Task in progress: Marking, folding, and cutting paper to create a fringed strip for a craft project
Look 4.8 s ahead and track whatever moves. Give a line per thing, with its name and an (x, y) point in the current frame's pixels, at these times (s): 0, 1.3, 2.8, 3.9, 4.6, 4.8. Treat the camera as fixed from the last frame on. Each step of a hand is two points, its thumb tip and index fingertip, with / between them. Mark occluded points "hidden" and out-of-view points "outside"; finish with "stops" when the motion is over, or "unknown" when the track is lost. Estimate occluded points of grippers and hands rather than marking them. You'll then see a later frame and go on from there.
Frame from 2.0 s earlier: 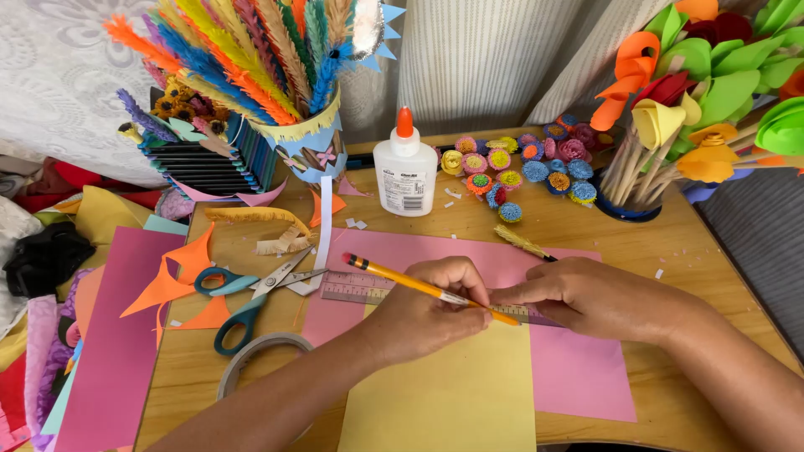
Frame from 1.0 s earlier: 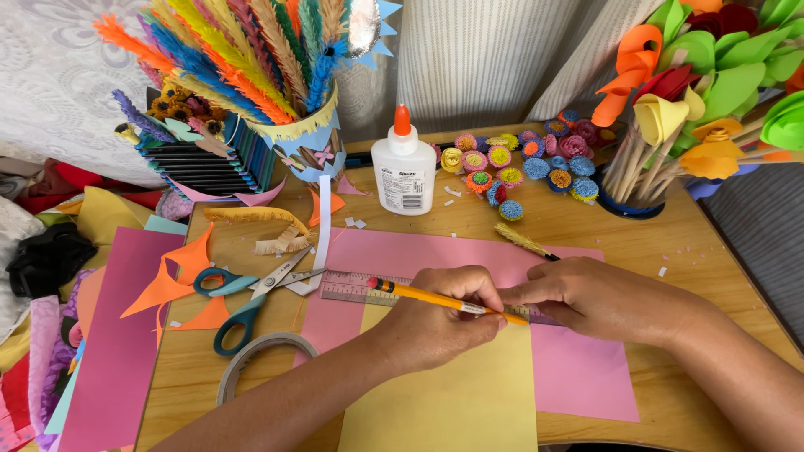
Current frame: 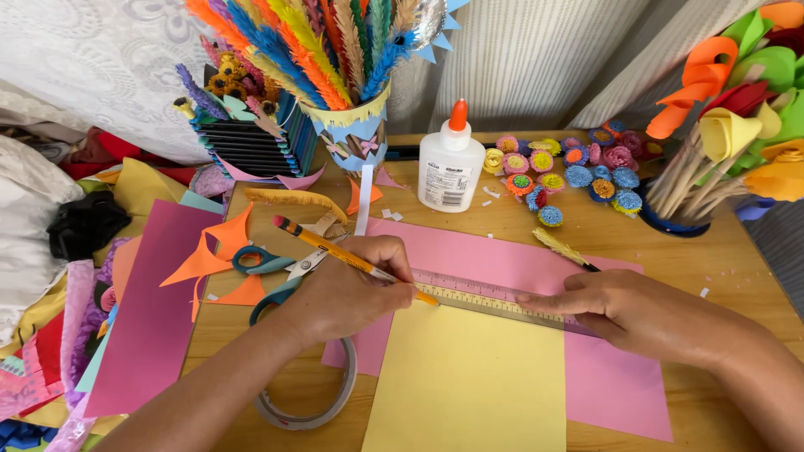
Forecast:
orange pencil: (357, 261) (353, 219) (401, 251) stops
yellow paper sheet: (471, 383) (471, 383) (506, 377) (482, 349) (527, 327) (526, 324)
teal-handled scissors: (299, 269) (299, 269) (299, 269) (300, 266) (314, 199) (344, 256)
left hand: (412, 292)/(402, 295) (381, 222)/(386, 237) (457, 324)/(437, 324) (270, 306)/(261, 302) (263, 279)/(279, 206) (267, 295)/(329, 246)
right hand: (569, 324)/(515, 304) (553, 353)/(516, 306) (689, 409)/(746, 336) (533, 349)/(517, 337) (567, 319)/(562, 299) (569, 317)/(563, 298)

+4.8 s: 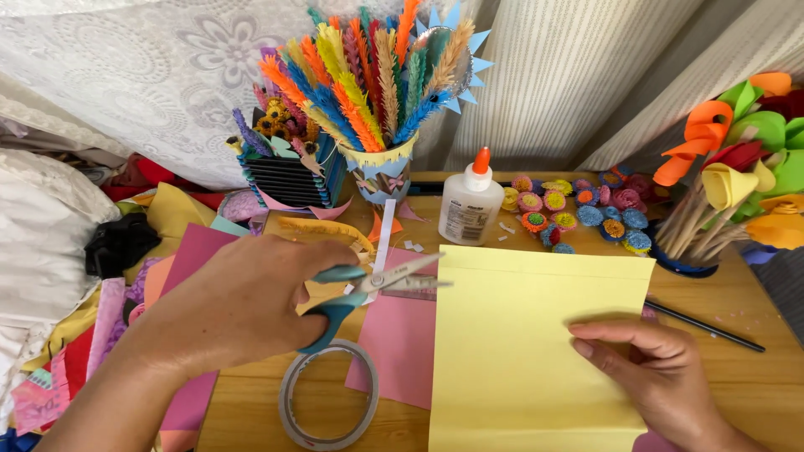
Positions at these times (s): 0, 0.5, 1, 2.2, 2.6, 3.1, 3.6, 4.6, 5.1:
yellow paper sheet: (538, 354) (541, 357) (548, 358) (549, 362) (549, 363) (548, 364) (543, 365) (536, 371) (537, 372)
teal-handled scissors: (371, 282) (385, 286) (399, 285) (400, 284) (397, 285) (396, 288) (398, 290) (416, 297) (417, 297)
left hand: (304, 316)/(358, 273) (334, 324)/(374, 283) (343, 319)/(388, 278) (340, 319)/(382, 295) (333, 309)/(369, 311) (326, 306)/(388, 299) (326, 304)/(398, 288) (362, 315)/(414, 300) (351, 307)/(403, 311)
right hand: (579, 349)/(573, 330) (579, 356)/(581, 332) (581, 358)/(582, 335) (581, 359)/(581, 337) (580, 358)/(579, 336) (578, 357)/(577, 335) (576, 361)/(577, 333) (574, 366)/(572, 335) (581, 363)/(573, 338)

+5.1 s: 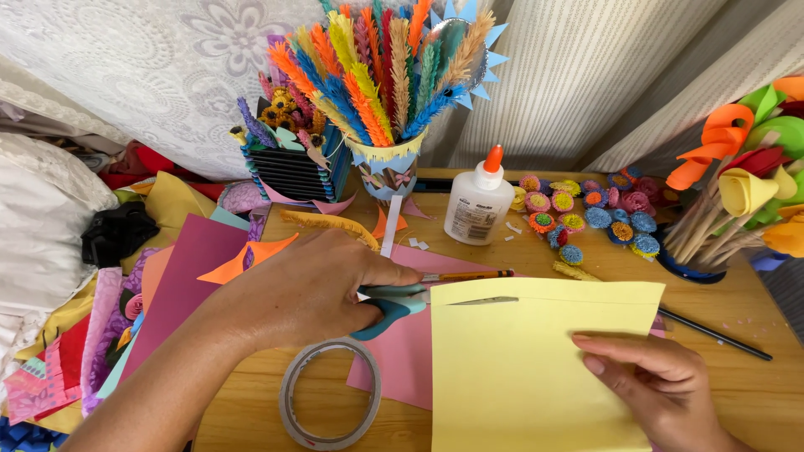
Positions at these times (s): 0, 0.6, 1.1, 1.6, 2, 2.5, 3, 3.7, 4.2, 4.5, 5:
yellow paper sheet: (540, 374) (549, 371) (546, 365) (540, 363) (533, 366) (529, 364) (520, 369) (515, 367) (525, 357) (527, 363) (527, 370)
teal-handled scissors: (427, 298) (453, 296) (448, 297) (443, 301) (451, 306) (450, 306) (465, 316) (480, 317) (476, 315) (475, 323) (489, 333)
left hand: (356, 306)/(410, 311) (413, 315)/(471, 275) (410, 313)/(466, 285) (407, 312)/(460, 287) (415, 328)/(468, 299) (411, 325)/(470, 298) (430, 323)/(486, 303) (446, 337)/(492, 307) (452, 330)/(484, 307) (429, 333)/(480, 312) (466, 348)/(494, 319)
right hand: (588, 367)/(580, 342) (590, 365)/(590, 332) (588, 365)/(584, 335) (584, 366)/(582, 337) (576, 371)/(569, 341) (573, 370)/(565, 341) (567, 374)/(557, 348) (559, 373)/(547, 346) (595, 366)/(609, 344) (598, 355)/(590, 329) (581, 361)/(573, 333)

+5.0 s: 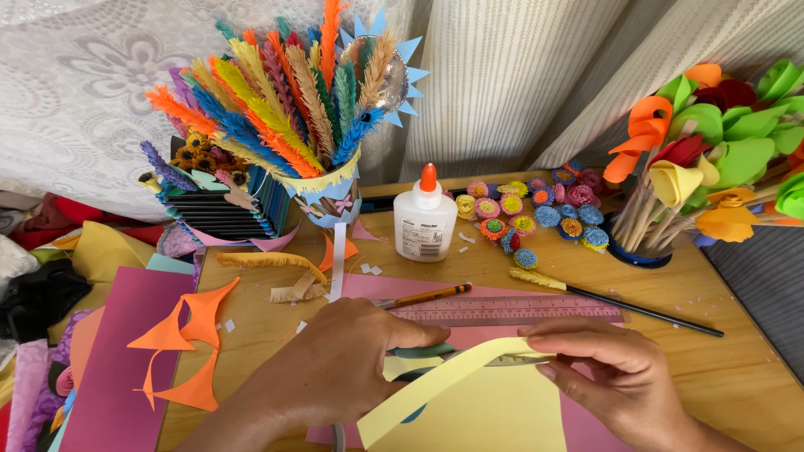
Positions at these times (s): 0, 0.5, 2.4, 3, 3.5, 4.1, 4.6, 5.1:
yellow paper sheet: (477, 409) (477, 409) (488, 376) stops
teal-handled scissors: (446, 359) (446, 359) (475, 351) (464, 417) (453, 267) (415, 208) (394, 239) (404, 271)
yellow paper strip: (450, 372) (450, 370) hidden (637, 377) (502, 419) (505, 372) (511, 326) (568, 323)
left hand: (422, 381)/(451, 342) (417, 378)/(450, 341) (448, 408)/(456, 385) (417, 443)/(436, 404) (469, 341)/(464, 288) (430, 279)/(420, 234) (436, 286)/(411, 254) (449, 320)/(433, 285)

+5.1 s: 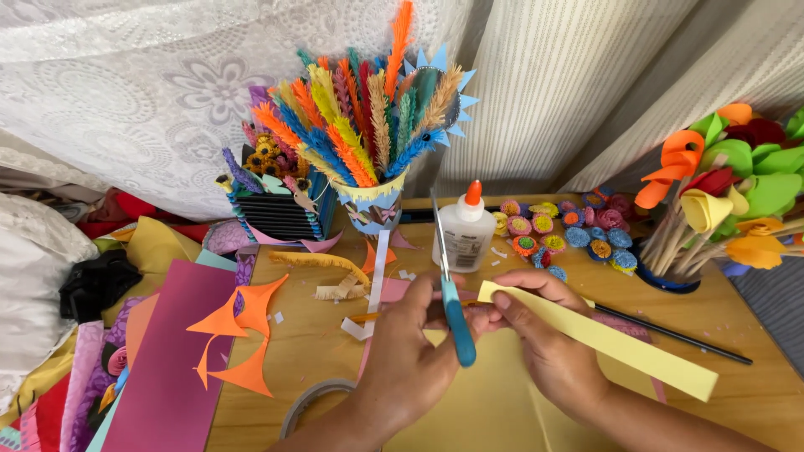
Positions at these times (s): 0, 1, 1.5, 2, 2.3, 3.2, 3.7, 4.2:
teal-handled scissors: (446, 276) (480, 320) (479, 320) (481, 322) stops
yellow paper strip: (597, 336) (631, 328) (631, 324) stops
left hand: (487, 323)/(471, 291) (485, 380)/(474, 333) (471, 380)/(474, 336) (462, 382)/(475, 335) (469, 383)/(470, 339) (459, 380)/(475, 335) (463, 385)/(477, 343) (468, 386)/(476, 349)
right hand: (502, 299)/(499, 284) (511, 296)/(515, 274) (511, 297)/(516, 274) (511, 296)/(517, 275) stops

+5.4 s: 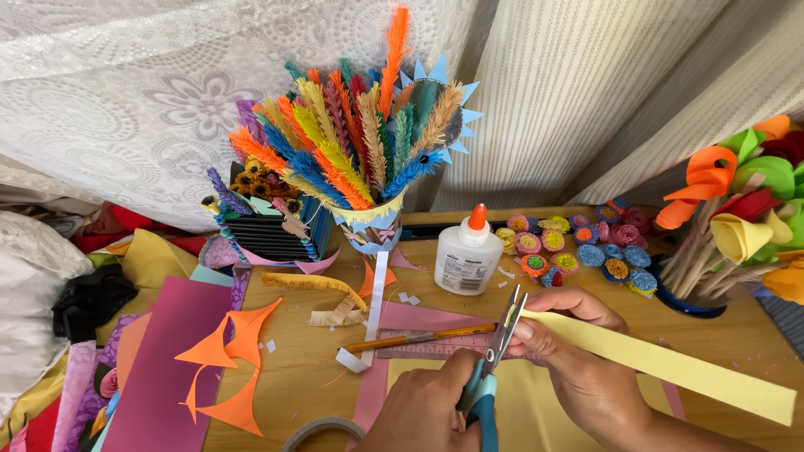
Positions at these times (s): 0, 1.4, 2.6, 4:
yellow paper strip: (656, 359) (641, 352) stops

